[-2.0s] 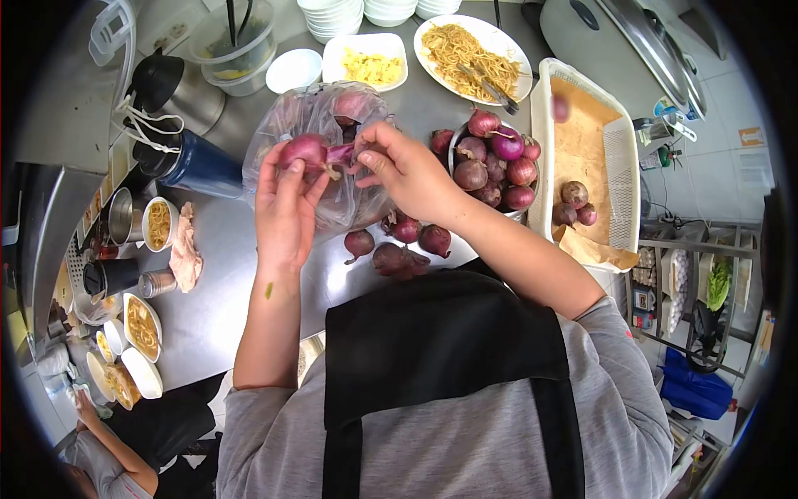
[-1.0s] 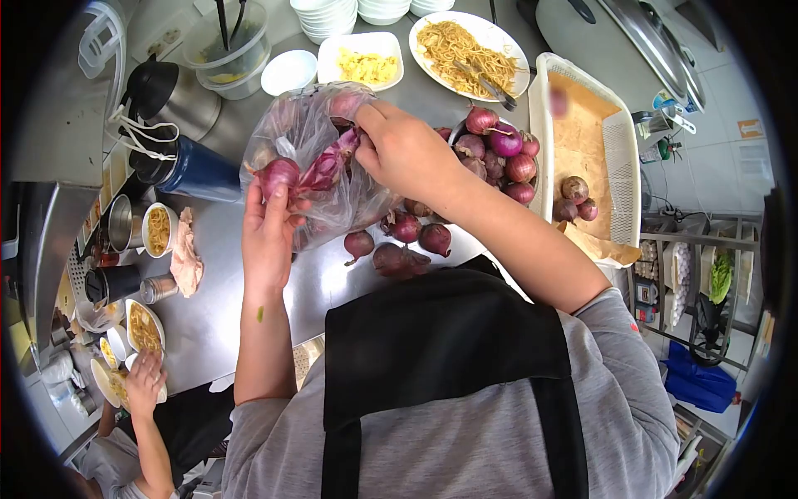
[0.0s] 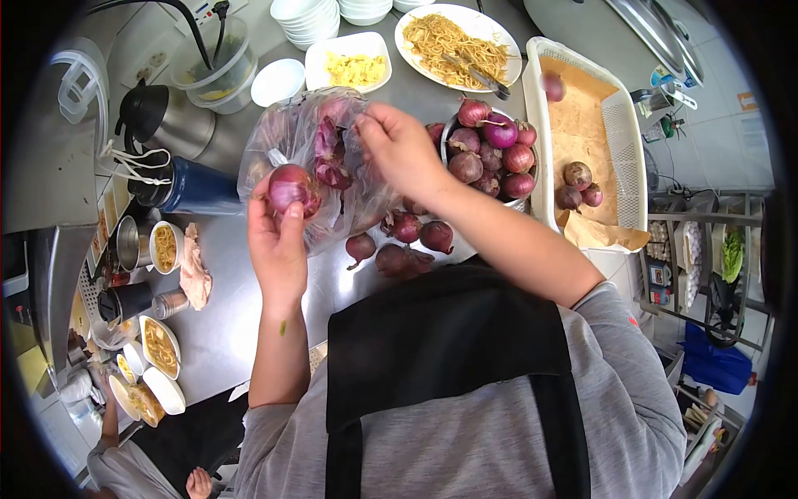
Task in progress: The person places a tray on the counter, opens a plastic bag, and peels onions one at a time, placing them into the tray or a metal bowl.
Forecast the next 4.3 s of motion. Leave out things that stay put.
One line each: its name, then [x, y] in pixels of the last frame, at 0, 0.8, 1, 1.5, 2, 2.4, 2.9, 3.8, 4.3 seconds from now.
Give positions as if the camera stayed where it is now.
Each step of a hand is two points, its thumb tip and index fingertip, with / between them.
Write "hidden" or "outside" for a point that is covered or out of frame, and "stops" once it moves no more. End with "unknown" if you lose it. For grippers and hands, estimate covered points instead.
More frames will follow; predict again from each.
small purple-red onion: [292, 188] [312, 198] [315, 198] [251, 196] [303, 171] [286, 182] [313, 262] [409, 153] [558, 126]
left hand: [300, 196]/[281, 168] [328, 210]/[303, 175] [329, 212]/[306, 179] [260, 204]/[239, 185] [303, 186]/[277, 159] [269, 187]/[266, 168] [294, 236]/[319, 220] [342, 209]/[340, 149] [341, 177]/[334, 138]
right hand: [342, 134]/[349, 137] [331, 180]/[321, 164] [334, 174]/[324, 162] [333, 156]/[325, 156] [325, 186]/[317, 158] [322, 194]/[325, 187] [344, 171]/[340, 165] [413, 133]/[401, 119] [575, 118]/[585, 101]

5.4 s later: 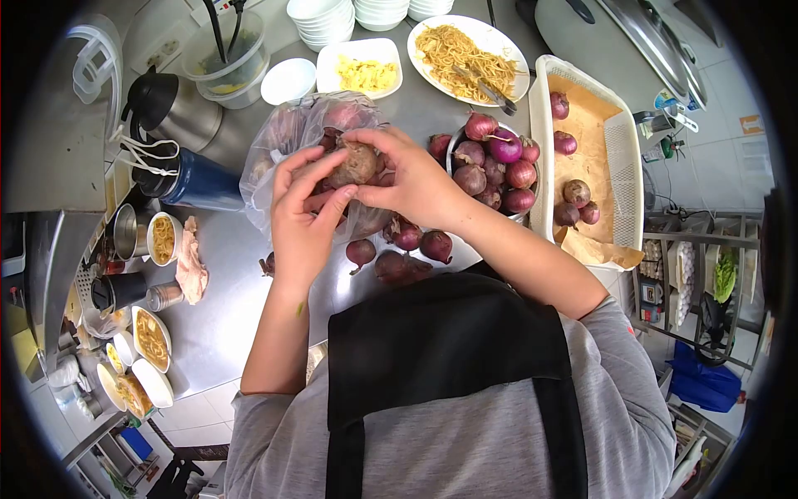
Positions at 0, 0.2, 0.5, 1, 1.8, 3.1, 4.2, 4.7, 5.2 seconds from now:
brown-skinned onion: [355, 165] [354, 166] [352, 169] [356, 169] [360, 165] [364, 166] [379, 174] stops
left hand: [344, 179]/[341, 154] [341, 183]/[342, 165] [320, 178]/[321, 175] [342, 180]/[340, 150] [352, 176]/[337, 160] [313, 165]/[315, 160] [354, 173]/[348, 163] [354, 179]/[351, 168] [361, 189]/[362, 179]
right hand: [358, 191]/[348, 137] [351, 198]/[350, 140] [354, 171]/[342, 154] [356, 167]/[346, 144] [363, 156]/[363, 138] [369, 178]/[369, 141] [381, 196]/[376, 147] [375, 201]/[375, 148] [388, 204]/[382, 149]

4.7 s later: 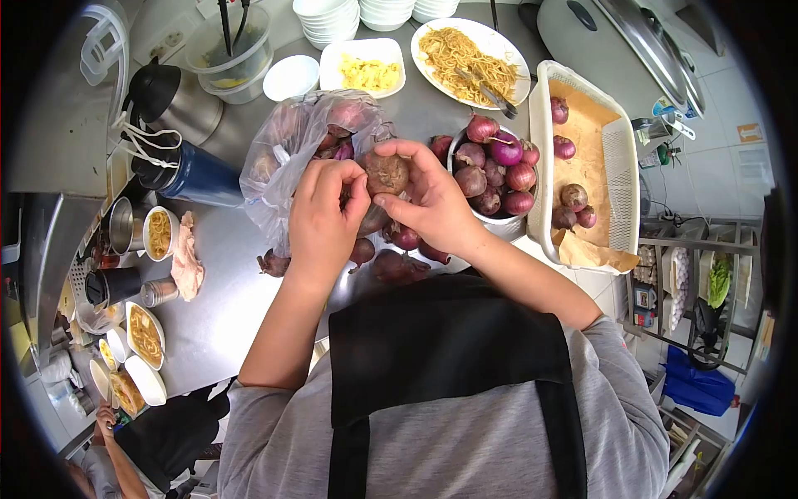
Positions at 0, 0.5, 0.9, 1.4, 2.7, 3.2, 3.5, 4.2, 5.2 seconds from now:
brown-skinned onion: [385, 173] [388, 174] [389, 170] [388, 185] [408, 217] [401, 215] [400, 212] [399, 195] [360, 175]
left hand: [358, 176]/[356, 165] [365, 186]/[367, 176] [360, 180]/[358, 164] [369, 190]/[371, 178] [386, 226]/[420, 173] [380, 225]/[409, 166] [376, 220]/[398, 167] [364, 196]/[387, 141] [329, 172]/[340, 113]
right hand: [379, 199]/[380, 146] [391, 202]/[387, 147] [390, 195]/[393, 145] [389, 213]/[383, 159] [423, 217]/[385, 165] [414, 212]/[383, 165] [415, 210]/[383, 165] [416, 191]/[387, 150] [359, 174]/[350, 146]

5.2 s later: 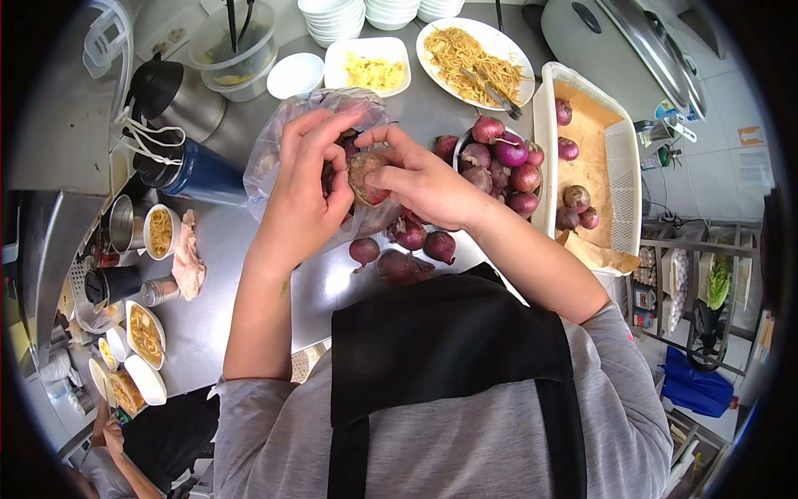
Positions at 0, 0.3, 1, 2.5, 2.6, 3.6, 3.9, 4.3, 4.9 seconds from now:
brown-skinned onion: [370, 175] [366, 164] [373, 160] [420, 151] [457, 137] [564, 139] stops
large reddish onion: hidden hidden hidden hidden hidden [332, 168] [334, 162] [300, 175] [303, 183]
left hand: [337, 172]/[351, 111] [331, 176]/[334, 114] [330, 156]/[313, 92] [327, 167]/[324, 161] [324, 171]/[324, 152] [316, 165]/[327, 140] [325, 164]/[333, 131] [273, 169]/[305, 156] [275, 177]/[293, 155]
right hand: [367, 173]/[357, 145] [366, 163]/[361, 135] [369, 178]/[380, 131] [433, 155]/[438, 122] [470, 141]/[476, 109] [369, 185]/[361, 139] [348, 172]/[341, 132] [328, 170]/[328, 155] [342, 148]/[346, 141]

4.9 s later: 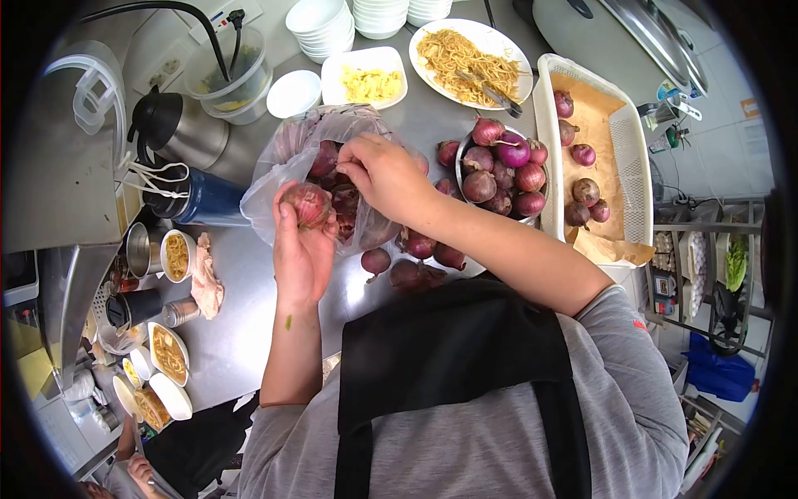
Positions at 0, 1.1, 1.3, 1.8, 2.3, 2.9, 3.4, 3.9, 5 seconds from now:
large reddish onion: [307, 205] [317, 208] [315, 208] [302, 201] [301, 205] [310, 209] [298, 209] [306, 211] [301, 224]
left hand: [279, 201]/[295, 177] [283, 203]/[318, 177] [281, 204]/[315, 179] [280, 205]/[298, 176] [294, 210]/[287, 178] [307, 215]/[292, 181] [288, 219]/[279, 185] [295, 220]/[284, 187] [320, 227]/[262, 183]
right hand: [341, 167]/[344, 160] [324, 191]/[327, 178] [338, 173]/[341, 165] [330, 195]/[324, 169] [322, 211]/[321, 190] [330, 193]/[333, 181] [322, 195]/[329, 175] [330, 170]/[337, 159] [320, 206]/[324, 194]

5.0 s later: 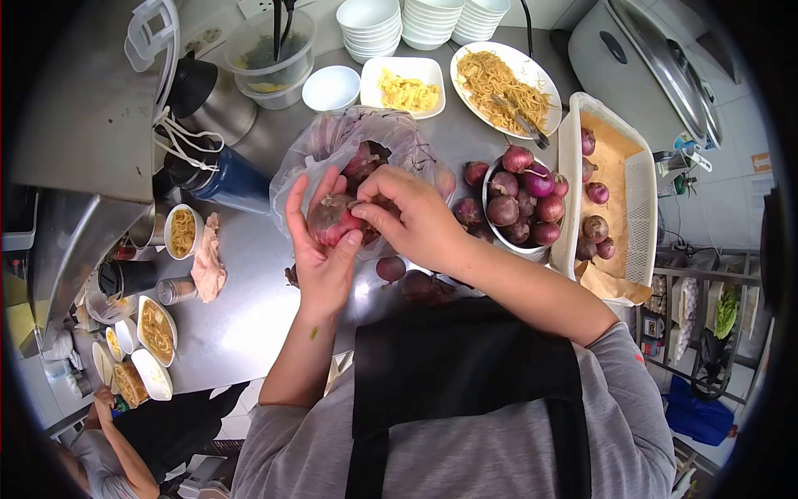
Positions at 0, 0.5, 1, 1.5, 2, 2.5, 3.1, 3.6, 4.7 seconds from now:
large reddish onion: [335, 221] [335, 224] [343, 230] [358, 218] [376, 215] [596, 160] hidden hidden hidden
red onion with papery skin: hidden hidden hidden hidden hidden [357, 161] [346, 168] [355, 191] [356, 195]
left hand: [356, 227]/[300, 171] [353, 231]/[301, 167] [352, 243]/[301, 163] [365, 228]/[335, 164] [362, 207]/[360, 202] [351, 186]/[359, 167] [351, 188]/[339, 142] [373, 216]/[344, 153] [382, 211]/[343, 174]
right hand: [359, 205]/[365, 194] [360, 202]/[364, 184] [369, 183]/[375, 176] [365, 249]/[346, 183] [374, 242]/[362, 182] [587, 163]/[600, 146] [534, 156]/[535, 129] [363, 171]/[363, 158] [378, 187]/[385, 170]

